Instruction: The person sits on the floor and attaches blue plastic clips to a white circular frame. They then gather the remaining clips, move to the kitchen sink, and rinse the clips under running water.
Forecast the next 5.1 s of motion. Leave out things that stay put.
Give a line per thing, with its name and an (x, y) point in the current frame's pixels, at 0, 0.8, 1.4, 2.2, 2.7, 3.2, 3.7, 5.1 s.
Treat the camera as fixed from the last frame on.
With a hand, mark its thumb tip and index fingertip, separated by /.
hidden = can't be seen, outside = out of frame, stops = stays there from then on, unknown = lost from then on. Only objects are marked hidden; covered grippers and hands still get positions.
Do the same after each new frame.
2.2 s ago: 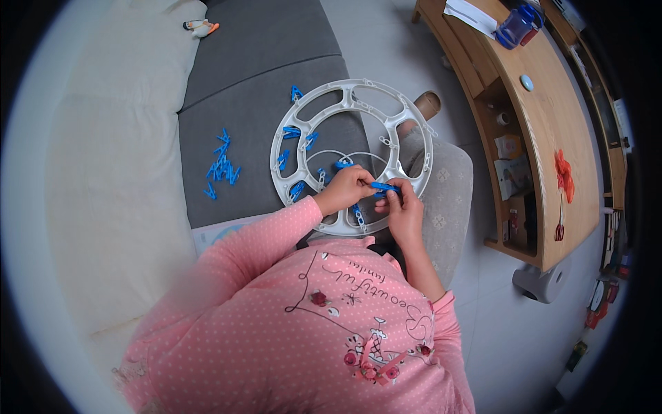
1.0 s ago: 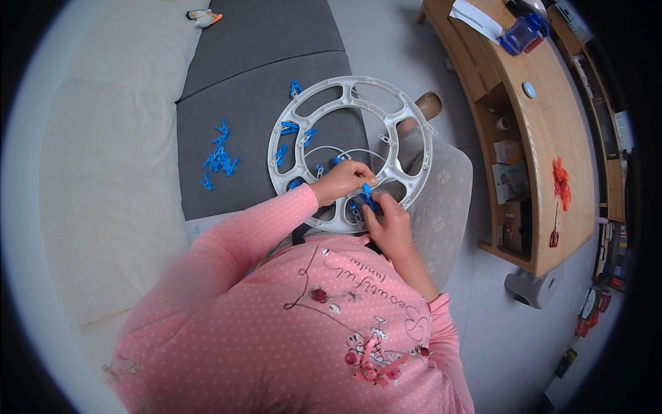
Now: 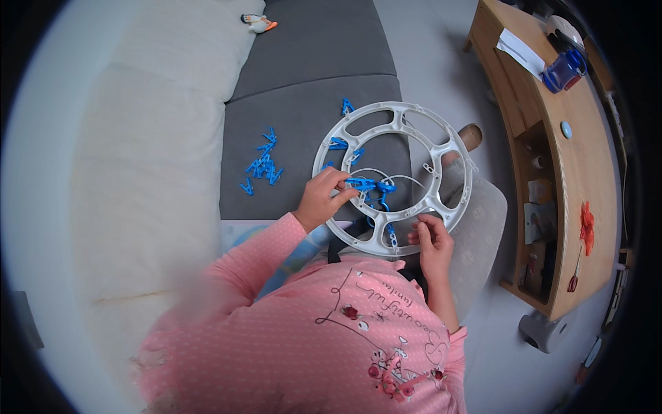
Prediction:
blue plastic clip: (361, 184) (281, 182) stops
blue plastic clip: (391, 232) (391, 231) (404, 238) (415, 245) (417, 241) (415, 243) (415, 244) (420, 249)
left hand: (354, 194)/(349, 177) (327, 184)/(324, 168) (389, 229)/(392, 226) (400, 250)/(398, 243) (403, 246)/(405, 240) (402, 249)/(406, 244) (403, 247)/(405, 245) (409, 253)/(409, 247)
right hand: (421, 224)/(417, 219) (391, 239)/(399, 230) (400, 240)/(405, 229) (419, 247)/(420, 239) (422, 245)/(426, 238) (423, 246)/(426, 238) (420, 247)/(425, 241) (433, 250)/(436, 246)

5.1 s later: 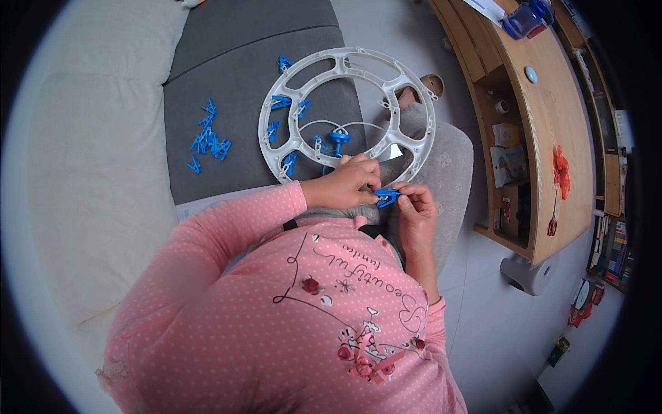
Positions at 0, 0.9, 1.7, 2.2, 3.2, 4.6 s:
blue plastic clip: (386, 197) (380, 198) (380, 203) (236, 155) (232, 170) (232, 170)
blue plastic clip: (321, 144) (321, 144) (321, 144) (321, 144) (340, 150) (337, 156)
left hand: (374, 204)/(373, 197) (374, 205)/(370, 199) (380, 206)/(393, 192) (240, 151)/(241, 139) (332, 157)/(330, 153) (335, 160)/(331, 154)
right hand: (400, 197)/(403, 191) (392, 202)/(392, 200) (391, 204)/(394, 200) (383, 193)/(384, 189) (339, 157)/(340, 136) (348, 147)/(348, 146)

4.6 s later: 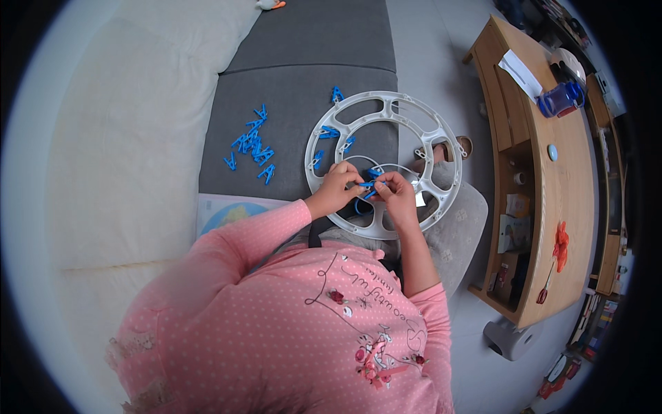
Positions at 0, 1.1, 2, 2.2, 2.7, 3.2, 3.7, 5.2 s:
blue plastic clip: (368, 188) (366, 188) (371, 189) (372, 187) (295, 155) (270, 180) stops
blue plastic clip: (336, 188) (336, 188) (336, 188) (336, 188) (336, 188) (340, 194) (341, 200) (341, 210)
left hand: (360, 192)/(359, 185) (363, 194)/(363, 192) (367, 194)/(361, 193) (366, 194)/(364, 187) (294, 160)/(291, 152) (334, 198)/(331, 192) (342, 207)/(338, 201) (339, 208)/(338, 209)
right hand: (376, 183)/(376, 182) (375, 184)/(375, 180) (380, 184)/(378, 185) (381, 183)/(380, 183) (366, 194)/(368, 184) (361, 199)/(363, 191) (349, 209)/(350, 199) (348, 218)/(343, 196)

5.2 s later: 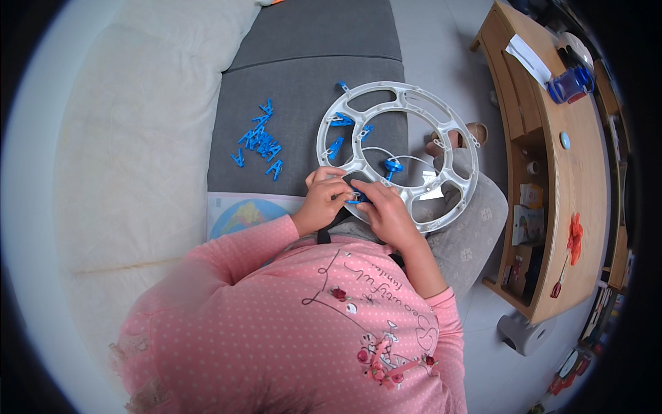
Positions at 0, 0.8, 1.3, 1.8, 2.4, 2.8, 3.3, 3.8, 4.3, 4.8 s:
blue plastic clip: (356, 197) (366, 195) (341, 198) (284, 143) (289, 137) stops
blue plastic clip: (335, 148) (335, 148) (335, 148) (335, 148) (331, 146) (363, 157) (365, 195) (373, 203) stops
left hand: (350, 197)/(349, 198) (358, 205)/(364, 179) (343, 203)/(349, 188) (303, 157)/(303, 147) (331, 157)/(328, 151) (357, 163)/(355, 156) (347, 195)/(347, 185) (343, 198)/(341, 199) (345, 200)/(342, 204) (345, 203)/(346, 204)
right hand: (360, 207)/(354, 183) (365, 205)/(368, 174) (358, 215)/(353, 199) (362, 211)/(359, 205) (363, 208)/(358, 198) (369, 168)/(378, 144) (367, 202)/(368, 190) (368, 216)/(372, 201) (369, 215)/(374, 201) (370, 216)/(377, 205)

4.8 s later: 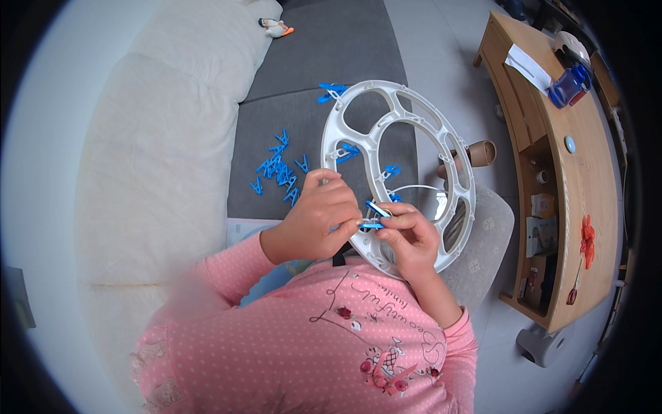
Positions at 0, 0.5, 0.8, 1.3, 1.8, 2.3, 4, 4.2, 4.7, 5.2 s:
white round hanger frame: (399, 179) (400, 179) (401, 178) (400, 180) (401, 178) (387, 172) (384, 177) stops
blue plastic clip: (375, 217) (376, 217) (376, 215) (377, 216) (386, 204) (346, 199) hidden hidden hidden hidden
blue plastic clip: (391, 172) (391, 172) (391, 172) (391, 172) (391, 172) (391, 172) (375, 184) (374, 181) stops
left hand: (353, 223)/(354, 224) (354, 225)/(354, 225) (354, 223)/(359, 221) (367, 224)/(363, 222) (370, 226)/(363, 218) (343, 199)/(340, 190) (362, 182)/(361, 178) (360, 183)/(358, 183) stops
right hand: (376, 234)/(383, 224) (374, 231)/(381, 224) (375, 230)/(382, 223) (380, 219)/(389, 211) (392, 191)/(388, 188) (361, 213)/(362, 192) (373, 191)/(380, 184) (374, 193)/(381, 187) (373, 191)/(379, 191) (368, 187)/(376, 184)

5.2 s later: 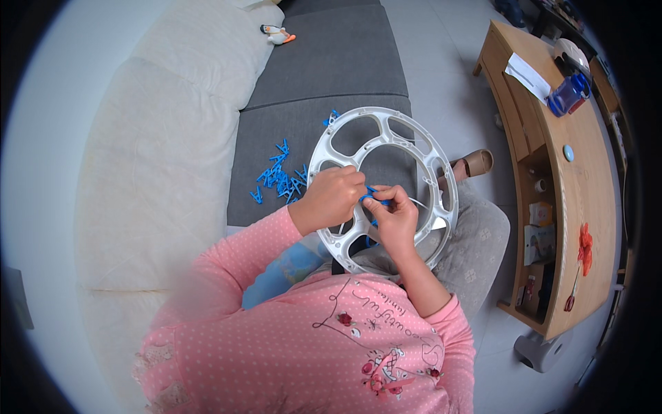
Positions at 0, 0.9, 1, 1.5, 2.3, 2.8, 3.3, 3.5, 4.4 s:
white round hanger frame: (383, 193) (382, 195) (381, 194) (382, 190) (378, 192) (380, 192) (381, 192) (392, 187) (420, 189)
blue plastic clip: (372, 196) (369, 196) (370, 196) (369, 203) (303, 167) hidden hidden hidden hidden
blue plastic clip: (348, 171) (348, 171) (348, 171) (348, 171) (348, 171) (324, 179) (322, 171) (349, 165) (418, 184)
left hand: (353, 200)/(355, 199) (360, 198)/(361, 191) (360, 199)/(361, 192) (363, 206)/(363, 202) (303, 175)/(302, 157) (316, 180)/(315, 170) (329, 165)/(323, 154) (351, 168)/(346, 157) (406, 193)/(407, 184)
right hand: (365, 200)/(373, 198) (383, 190)/(377, 188) (383, 190)/(377, 187) (371, 188)/(368, 189) (365, 207)/(366, 199) (368, 208)/(366, 205) (355, 186)/(364, 167) (361, 178)/(374, 150) (424, 186)/(425, 170)

